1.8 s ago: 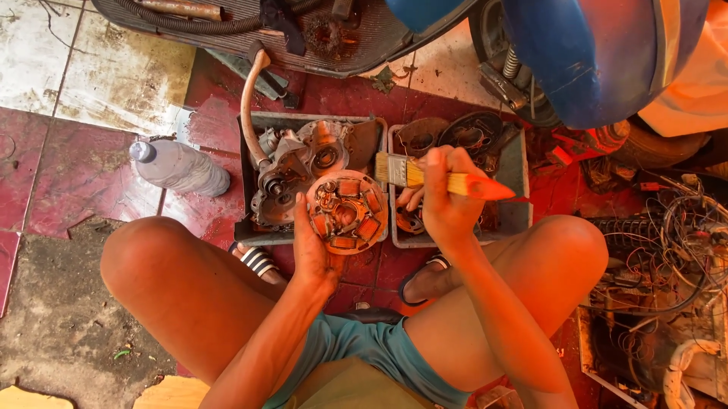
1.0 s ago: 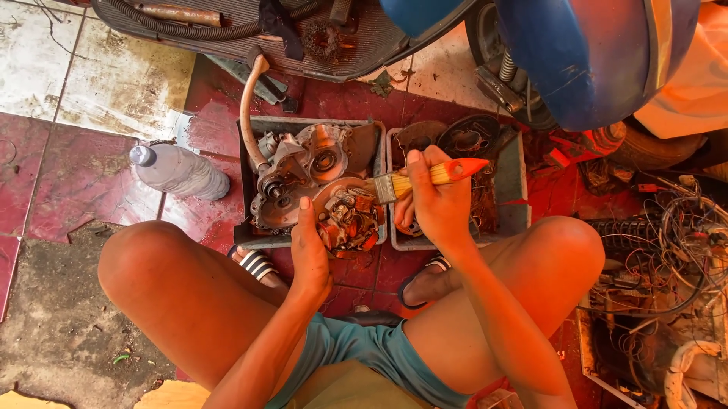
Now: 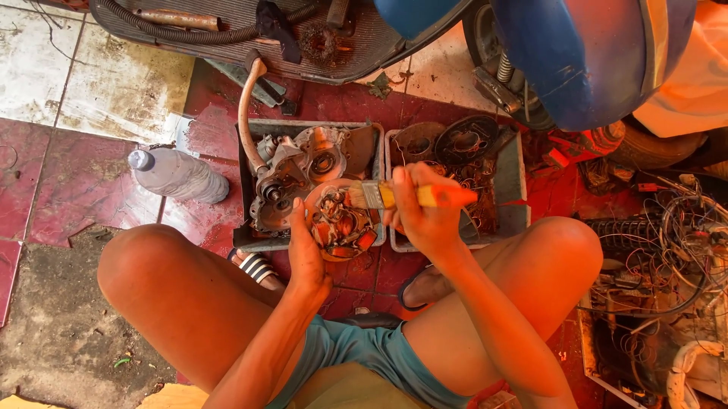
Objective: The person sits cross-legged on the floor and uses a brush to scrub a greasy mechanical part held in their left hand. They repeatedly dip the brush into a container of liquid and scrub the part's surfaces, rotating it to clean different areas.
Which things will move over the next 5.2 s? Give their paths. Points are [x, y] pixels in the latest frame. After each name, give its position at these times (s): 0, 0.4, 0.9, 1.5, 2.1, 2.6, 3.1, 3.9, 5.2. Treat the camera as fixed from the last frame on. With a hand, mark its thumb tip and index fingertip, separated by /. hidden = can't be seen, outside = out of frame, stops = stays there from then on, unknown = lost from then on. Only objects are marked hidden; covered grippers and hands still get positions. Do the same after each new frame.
round stator plate with copper coils: [340, 219] [343, 218] [350, 221] [352, 225] [355, 227] [345, 223] stops
paintbrush with yellow and red handle: [412, 195] [428, 185] [436, 177] [420, 183] [425, 181] [420, 190] [413, 191] [424, 187] [411, 196]
left hand: [306, 185]/[324, 192] [311, 188]/[318, 190] [320, 213]/[334, 219] [324, 208]/[331, 255] [331, 214]/[329, 260] [309, 195]/[322, 190] [301, 196]/[333, 195] [303, 197]/[336, 197] [310, 204]/[317, 187]
right hand: [399, 175]/[392, 195] [421, 163]/[407, 179] [427, 152]/[411, 171] [404, 163]/[398, 189] [420, 156]/[410, 183] [410, 167]/[405, 194] [404, 166]/[393, 186] [414, 164]/[404, 182] [400, 173]/[392, 192]

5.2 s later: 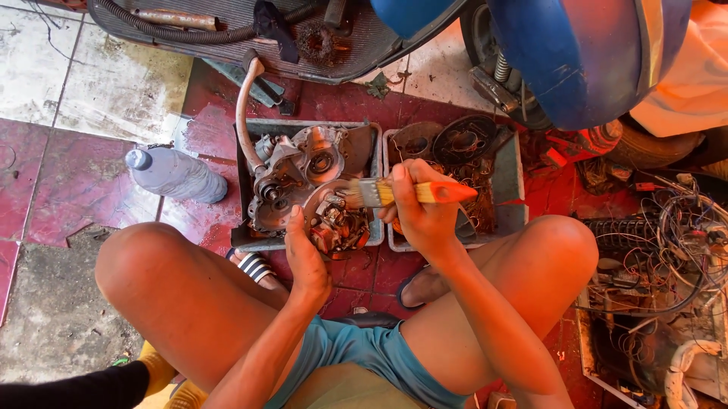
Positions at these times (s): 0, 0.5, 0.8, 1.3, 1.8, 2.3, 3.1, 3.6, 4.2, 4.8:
round stator plate with copper coils: [337, 219] [345, 222] [352, 225] [353, 230] [354, 232] [349, 225] [346, 222] [347, 220] [340, 220] [324, 207]
paintbrush with yellow and red handle: [407, 193] [425, 183] [433, 181] [434, 186] [422, 187] [393, 217] [387, 215] [389, 215] [389, 219] [387, 207]
left hand: [306, 201]/[314, 185] [310, 216]/[333, 200] [326, 218]/[345, 236] [330, 216]/[329, 261] [333, 214]/[337, 259] [330, 214]/[340, 212] [316, 213]/[317, 201] [313, 208]/[361, 226] [318, 207]/[334, 223] [285, 184]/[307, 168]
right hand: [396, 170]/[388, 189] [417, 163]/[406, 178] [428, 156]/[415, 175] [424, 160]/[408, 181] [414, 164]/[398, 187] [376, 207]/[381, 228] [369, 201]/[380, 224] [370, 198]/[383, 222] [374, 201]/[379, 218] [373, 192]/[372, 210]

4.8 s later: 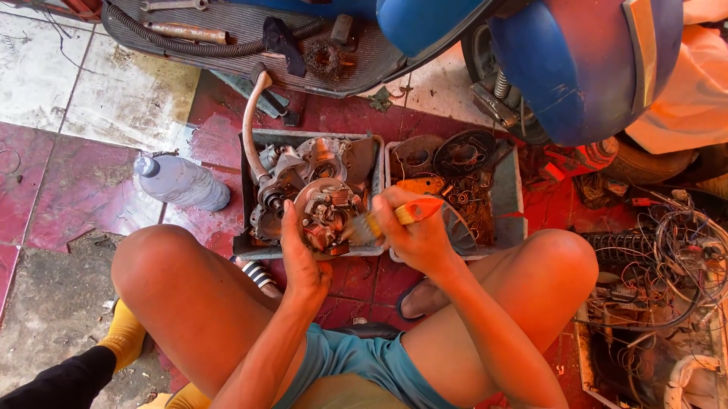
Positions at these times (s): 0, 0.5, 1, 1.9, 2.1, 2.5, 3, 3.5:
round stator plate with copper coils: [329, 217] [332, 220] [335, 220] [331, 220] [331, 221] [336, 223] [339, 229] [340, 228]
paintbrush with yellow and red handle: [391, 218] [400, 209] [408, 210] [397, 219] [393, 222] [399, 231] [393, 231] [398, 226]
left hand: [292, 194]/[312, 179] [297, 208]/[322, 193] [302, 214]/[324, 202] [294, 199]/[313, 188] [293, 199]/[315, 187] [299, 200]/[325, 193] [308, 206]/[333, 201] [306, 207]/[334, 202]
right hand: [378, 204]/[377, 220] [392, 190]/[385, 211] [393, 192]/[388, 213] [383, 203]/[387, 223] [373, 209]/[383, 231] [383, 213]/[381, 228] [376, 215]/[381, 238] [379, 210]/[376, 225]

